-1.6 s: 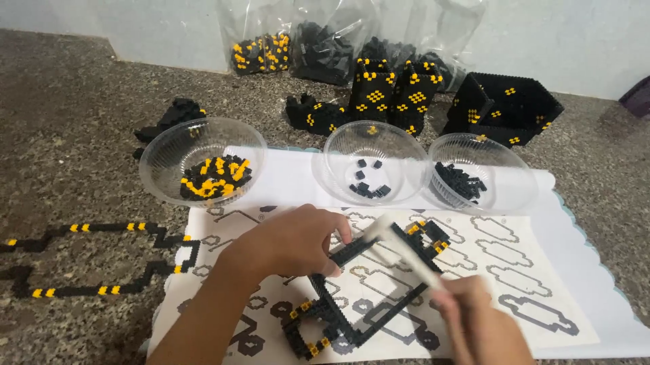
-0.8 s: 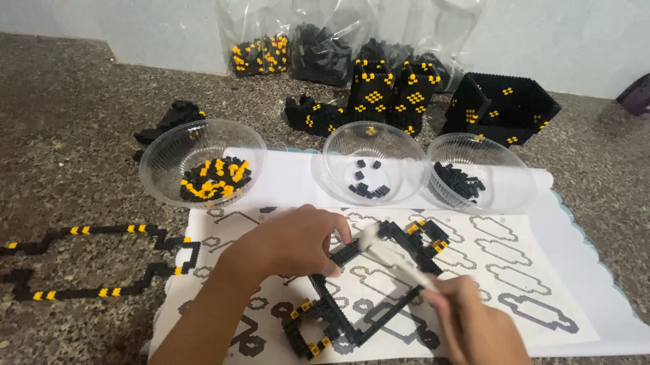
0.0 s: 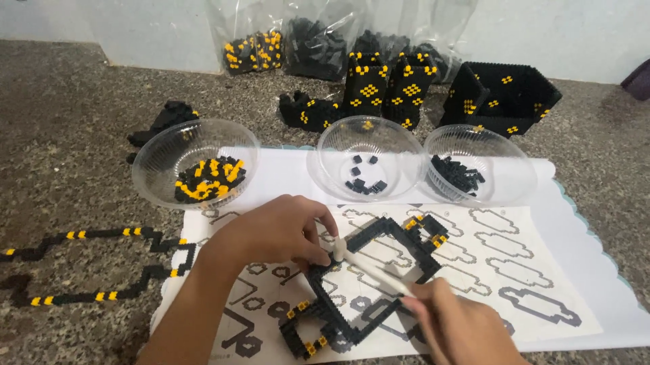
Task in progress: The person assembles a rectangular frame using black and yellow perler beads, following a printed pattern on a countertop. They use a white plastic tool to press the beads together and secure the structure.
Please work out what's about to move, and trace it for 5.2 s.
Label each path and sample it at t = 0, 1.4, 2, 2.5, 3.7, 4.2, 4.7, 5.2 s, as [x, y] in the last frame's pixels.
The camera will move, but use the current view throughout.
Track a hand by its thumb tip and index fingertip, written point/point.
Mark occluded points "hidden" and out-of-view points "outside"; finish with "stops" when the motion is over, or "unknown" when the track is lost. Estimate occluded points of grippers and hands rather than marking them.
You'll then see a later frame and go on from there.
small white plastic hammer: [372, 270] [383, 260] [382, 263] [366, 276] [361, 274] [362, 281] [356, 288] [358, 287]
left hand: [326, 265]/[330, 245] [328, 245]/[335, 234] [330, 247]/[334, 236] [332, 249]/[331, 238] [325, 247]/[332, 237] [327, 249]/[331, 238] stops
right hand: [409, 305]/[425, 302] [422, 295]/[429, 294] [418, 302]/[422, 298] [406, 307]/[423, 307] [402, 309]/[410, 304] [401, 316]/[409, 315] [395, 322]/[407, 319] [397, 322]/[406, 318]

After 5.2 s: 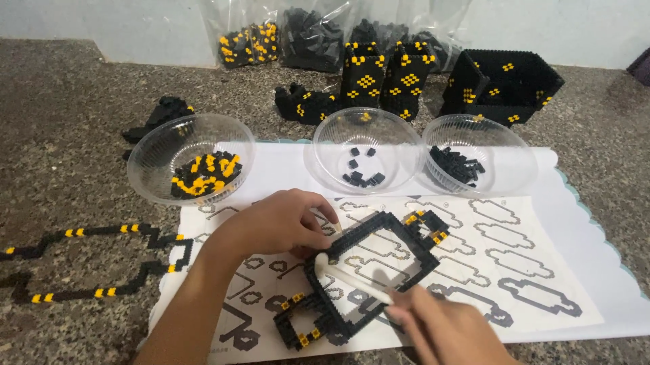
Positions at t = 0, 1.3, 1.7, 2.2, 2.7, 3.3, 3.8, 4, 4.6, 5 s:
black and yellow rectangular bead frame: [368, 275] [425, 250] [455, 244] [436, 236] [376, 289] [388, 289] [377, 289] [365, 285] stops
small white plastic hammer: [354, 281] [540, 230] [464, 243] [466, 242] [470, 240] [470, 240] [479, 254] [479, 245] [486, 235] [454, 258]
left hand: [328, 245]/[332, 231] [368, 232]/[381, 200] [379, 226]/[391, 185] [391, 220]/[399, 196] [377, 287]/[417, 229] [346, 237]/[396, 233] [360, 264]/[367, 245] [350, 261]/[353, 247] [349, 260]/[361, 244] [351, 259]/[362, 243]
right hand: [395, 314]/[405, 311] [556, 252]/[546, 251] [501, 275]/[494, 252] [415, 352]/[435, 237] [426, 333]/[444, 234] [444, 322]/[444, 240] [519, 287]/[507, 258] [531, 274]/[514, 253] [529, 274]/[513, 269] [507, 297]/[492, 282]

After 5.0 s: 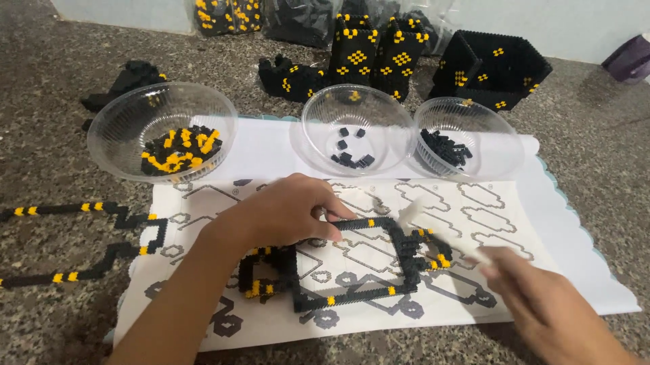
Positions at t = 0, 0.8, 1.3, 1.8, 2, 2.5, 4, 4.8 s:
black and yellow rectangular bead frame: [349, 263] [348, 263] [347, 263] [347, 263] [347, 263] [347, 263] [348, 263] [353, 157]
small white plastic hammer: [445, 235] [467, 229] [476, 244] [439, 260] [442, 247] [453, 270] [439, 258] [435, 212]
left hand: [339, 238]/[349, 222] [337, 239]/[350, 220] [337, 240]/[352, 221] [337, 239]/[351, 221] [336, 240]/[351, 220] [336, 241]/[351, 219] [331, 234]/[347, 209] [385, 188]/[389, 199]
right hand: [491, 275]/[476, 260] [494, 290]/[485, 260] [512, 295]/[491, 263] [506, 295]/[477, 262] [505, 285]/[476, 256] [508, 306]/[495, 278] [478, 296]/[462, 278] [459, 220]/[456, 156]

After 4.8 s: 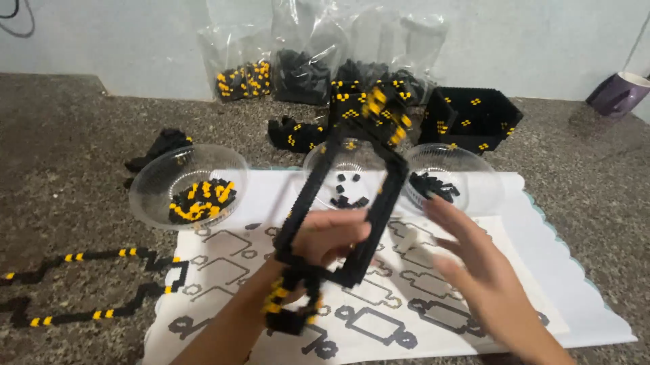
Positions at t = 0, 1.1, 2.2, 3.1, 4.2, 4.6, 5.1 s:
black and yellow rectangular bead frame: [342, 206] [399, 175] [411, 208] [364, 263] [403, 288] [439, 290] [352, 296]
clear plastic bowl with a few black beads: [348, 175] [348, 175] [348, 175] [348, 175] [348, 175] [348, 175] [333, 174]
left hand: [369, 231]/[375, 239] [305, 173]/[314, 195] [323, 185]/[336, 165] [296, 176]/[330, 174] [339, 229]/[346, 210] [339, 221]/[346, 189] [309, 220]/[313, 220]
right hand: [431, 256]/[429, 201] [419, 199]/[419, 195] [433, 194]/[429, 172] [425, 255]/[421, 231] [461, 294]/[452, 271] [496, 294]/[492, 270] [413, 318]/[399, 288]

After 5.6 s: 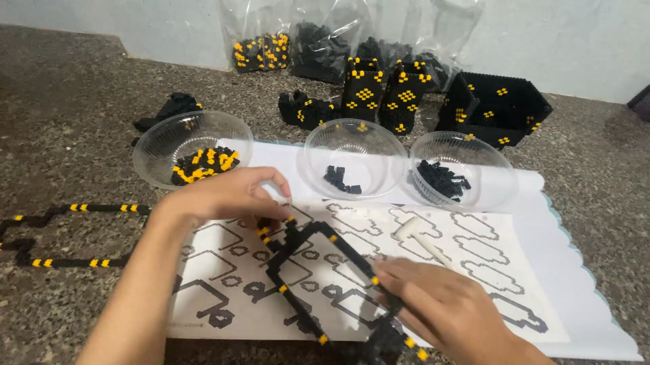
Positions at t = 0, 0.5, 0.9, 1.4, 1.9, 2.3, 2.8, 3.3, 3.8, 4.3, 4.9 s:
black and yellow rectangular bead frame: [333, 286] [337, 280] [342, 282] [349, 273] [334, 260] [339, 259] [336, 259] [335, 267] [336, 265] [342, 260] [345, 268]
small white plastic hammer: [425, 241] [459, 256] [469, 255] [328, 192] [248, 255] [215, 280] [280, 240] [283, 232] [278, 237] [264, 233] [318, 179]
left hand: [289, 213]/[288, 202] [297, 209]/[298, 209] [297, 215]/[294, 209] [304, 233]/[316, 234] unknown
right hand: [399, 308]/[381, 276] [467, 284]/[457, 246] [480, 268]/[471, 253] [345, 230]/[336, 213] [376, 298]/[350, 261] [384, 303]/[356, 266] [387, 294]/[355, 265] [385, 301]/[359, 260] [387, 299]/[360, 263] [394, 290]/[360, 259] [393, 340]/[359, 250]

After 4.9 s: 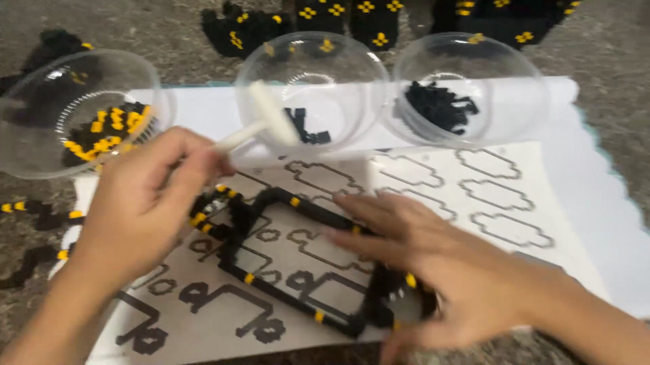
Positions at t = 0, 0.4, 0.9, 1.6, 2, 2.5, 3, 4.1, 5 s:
black and yellow rectangular bead frame: [307, 260] [323, 235] [331, 223] [338, 189] [331, 196] [319, 198] [343, 229] [402, 215] [398, 228]
small white plastic hammer: [244, 134] [213, 164] [216, 164] [170, 127] [166, 126] [161, 133] [226, 214] [451, 186] [422, 143]
left hand: [209, 157]/[227, 173] [225, 280]/[228, 204] [229, 254]/[223, 201] [202, 199]/[180, 188] [199, 204]/[214, 170] [190, 217]/[195, 177] [218, 311]/[234, 256] [419, 227]/[360, 248] [390, 206]/[353, 213]
right hand: [383, 354]/[326, 230] [414, 278]/[385, 191] [433, 245]/[403, 163] [466, 171]/[420, 155] [506, 201]/[433, 148] [477, 225]/[443, 158] [458, 186]/[468, 114] [484, 204]/[503, 148] [489, 191]/[506, 143]

